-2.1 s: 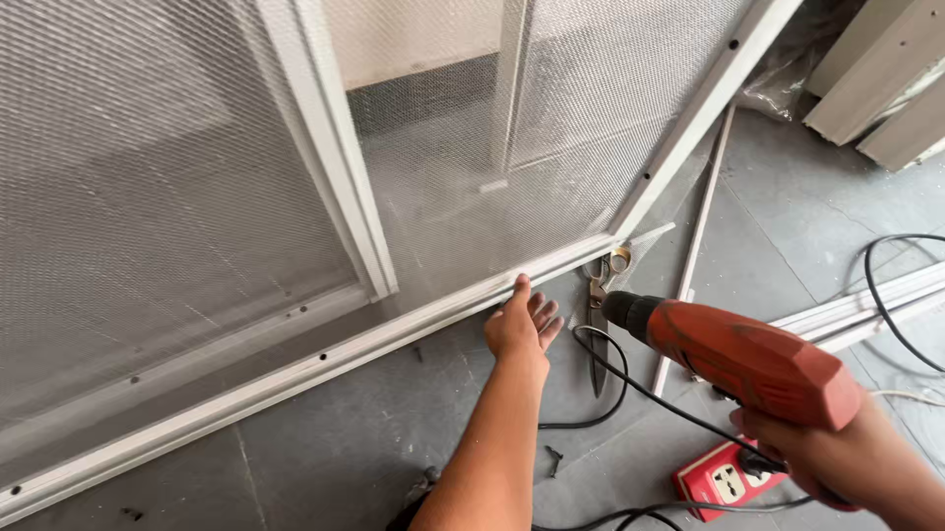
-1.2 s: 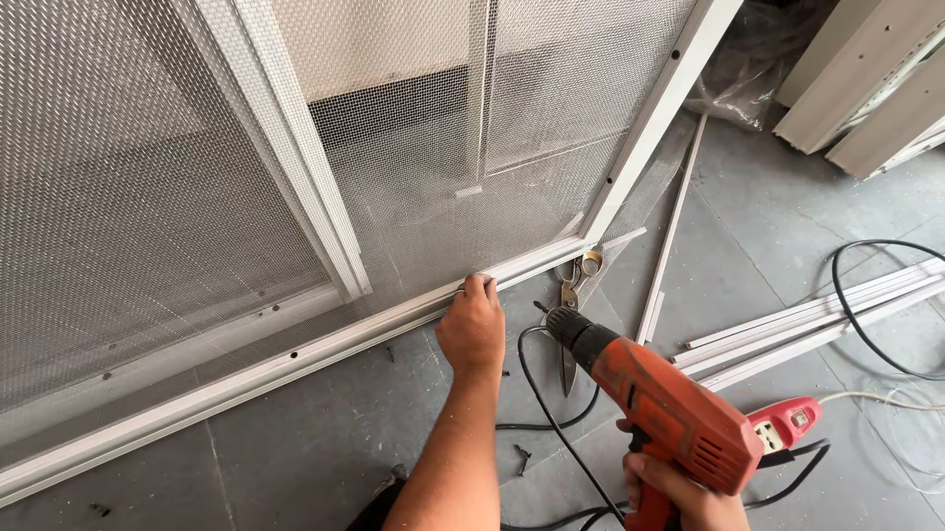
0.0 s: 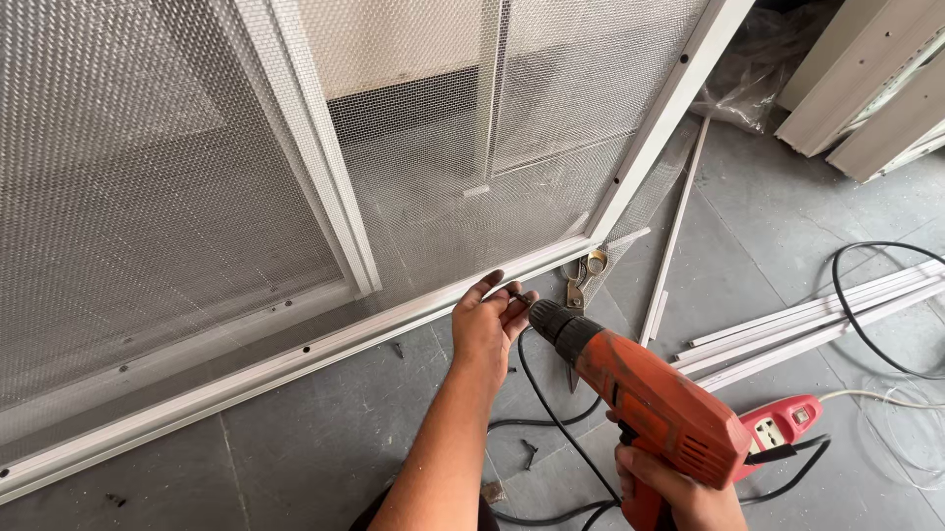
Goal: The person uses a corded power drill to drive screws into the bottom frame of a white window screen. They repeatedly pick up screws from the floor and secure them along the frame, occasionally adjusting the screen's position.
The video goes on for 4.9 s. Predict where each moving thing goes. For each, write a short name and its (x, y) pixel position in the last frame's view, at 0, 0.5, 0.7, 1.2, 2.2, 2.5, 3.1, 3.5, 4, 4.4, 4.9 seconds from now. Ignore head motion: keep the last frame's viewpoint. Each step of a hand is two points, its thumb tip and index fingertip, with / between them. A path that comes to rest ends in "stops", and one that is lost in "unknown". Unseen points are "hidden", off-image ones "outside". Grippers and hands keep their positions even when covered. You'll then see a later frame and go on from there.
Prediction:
orange corded power drill: (654, 398) (655, 351) (635, 303) (619, 254) (637, 214) (636, 211) (623, 202) (621, 199) (619, 197) (620, 193) (616, 189)
small black screw: (512, 292) (521, 280) (516, 271) (511, 267) hidden hidden hidden hidden hidden hidden hidden
left hand: (501, 296)/(503, 276) (512, 286)/(522, 283) (517, 287)/(522, 274) (513, 281)/(520, 267) (581, 104)/(571, 135) (577, 107)/(568, 137) (562, 106)/(560, 133) (560, 103)/(555, 129) (556, 105)/(556, 133) (554, 104)/(555, 132) (549, 101)/(550, 130)
right hand: (621, 450)/(625, 413) (645, 405)/(657, 375) (636, 359)/(638, 321) (632, 311)/(608, 261) (593, 234)/(614, 236) (597, 230)/(619, 233) (588, 224)/(618, 224) (586, 221)/(620, 218) stops

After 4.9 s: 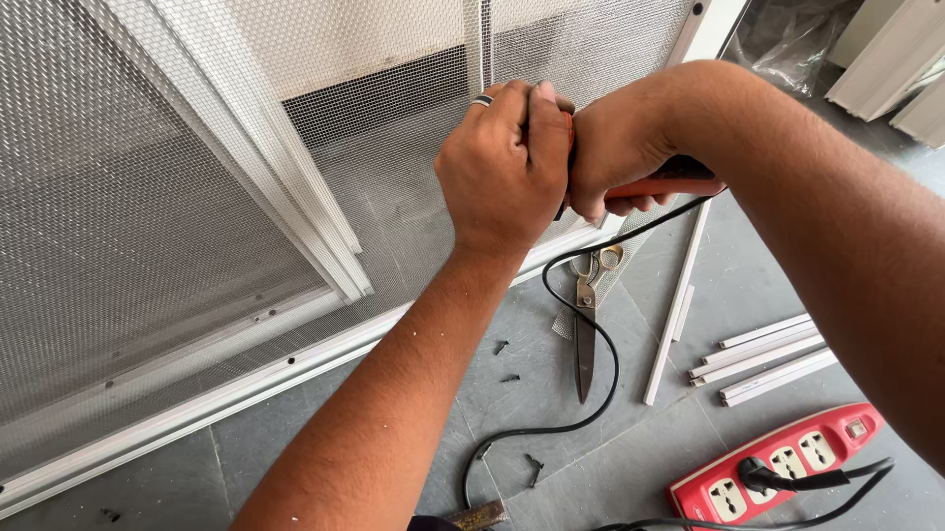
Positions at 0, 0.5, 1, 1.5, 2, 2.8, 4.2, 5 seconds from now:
orange corded power drill: (628, 186) (626, 185) (625, 182) (623, 180) (621, 180) (620, 178) (621, 194) (640, 395)
left hand: (546, 89)/(551, 122) (544, 91)/(550, 121) (541, 89)/(548, 121) (534, 90)/(544, 116) (532, 89)/(542, 115) (532, 87)/(539, 117) (545, 98)/(545, 126) (476, 322)/(483, 277)
right hand: (601, 221)/(626, 217) (599, 221)/(625, 215) (597, 215)/(622, 211) (594, 214)/(617, 211) (595, 214)/(619, 210) (590, 211)/(614, 210) (577, 227)/(610, 222) (601, 442)/(626, 394)

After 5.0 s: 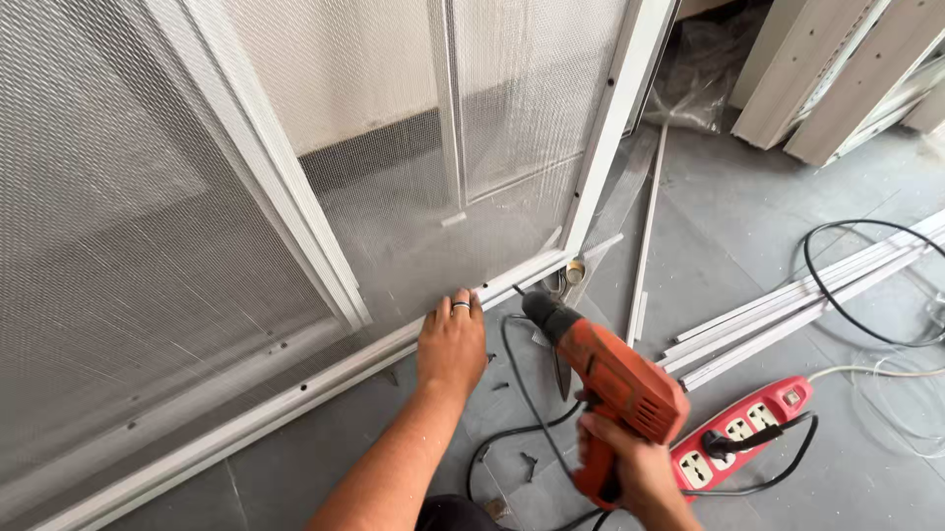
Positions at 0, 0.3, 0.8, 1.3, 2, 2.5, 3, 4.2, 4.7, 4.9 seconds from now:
orange corded power drill: (613, 376) (586, 362) (602, 366) (613, 330) (586, 273) (527, 217) (531, 218) (540, 224) (510, 224) (490, 214)
left hand: (467, 333)/(470, 292) (477, 334)/(473, 295) (477, 336)/(472, 304) (474, 338)/(470, 292) (476, 339)/(471, 292) (478, 327)/(471, 285) (476, 320)/(467, 280) (453, 279)/(452, 249) (487, 183)/(488, 202) (464, 180)/(474, 202)
right hand: (584, 421)/(602, 378) (561, 409)/(560, 385) (564, 406)/(574, 380) (593, 374)/(600, 344) (586, 326)/(578, 296) (573, 247)/(570, 235) (574, 232)/(565, 209) (583, 234)/(566, 211) (547, 259)/(543, 229) (546, 265)/(542, 237)

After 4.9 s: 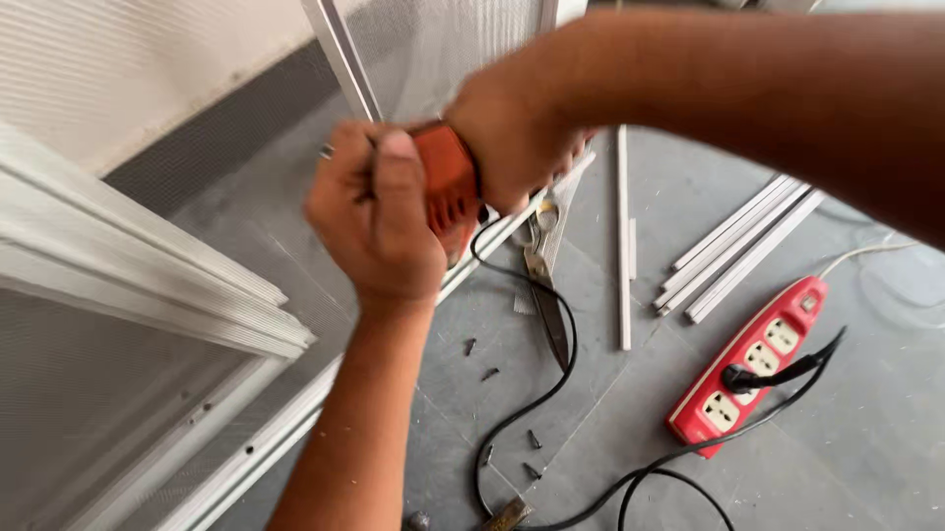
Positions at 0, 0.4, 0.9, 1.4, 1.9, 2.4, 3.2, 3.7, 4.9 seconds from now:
orange corded power drill: (446, 180) (434, 183) (441, 184) (439, 176) (430, 182) (429, 169) (439, 173) (443, 188) (479, 196)
left hand: (395, 144)/(419, 169) (380, 145)/(418, 162) (389, 145)/(426, 164) (386, 140)/(418, 156) (374, 148)/(410, 150) (380, 139)/(414, 149) (388, 142)/(430, 145) (394, 136)/(430, 143) (429, 156)/(462, 170)
right hand: (532, 231)/(520, 192) (532, 248)/(523, 217) (534, 227)/(526, 205) (518, 205)/(515, 191) (514, 198)/(520, 188) (503, 195)/(508, 186) (521, 199)/(516, 201) (517, 229)/(514, 221) (570, 238)/(532, 247)

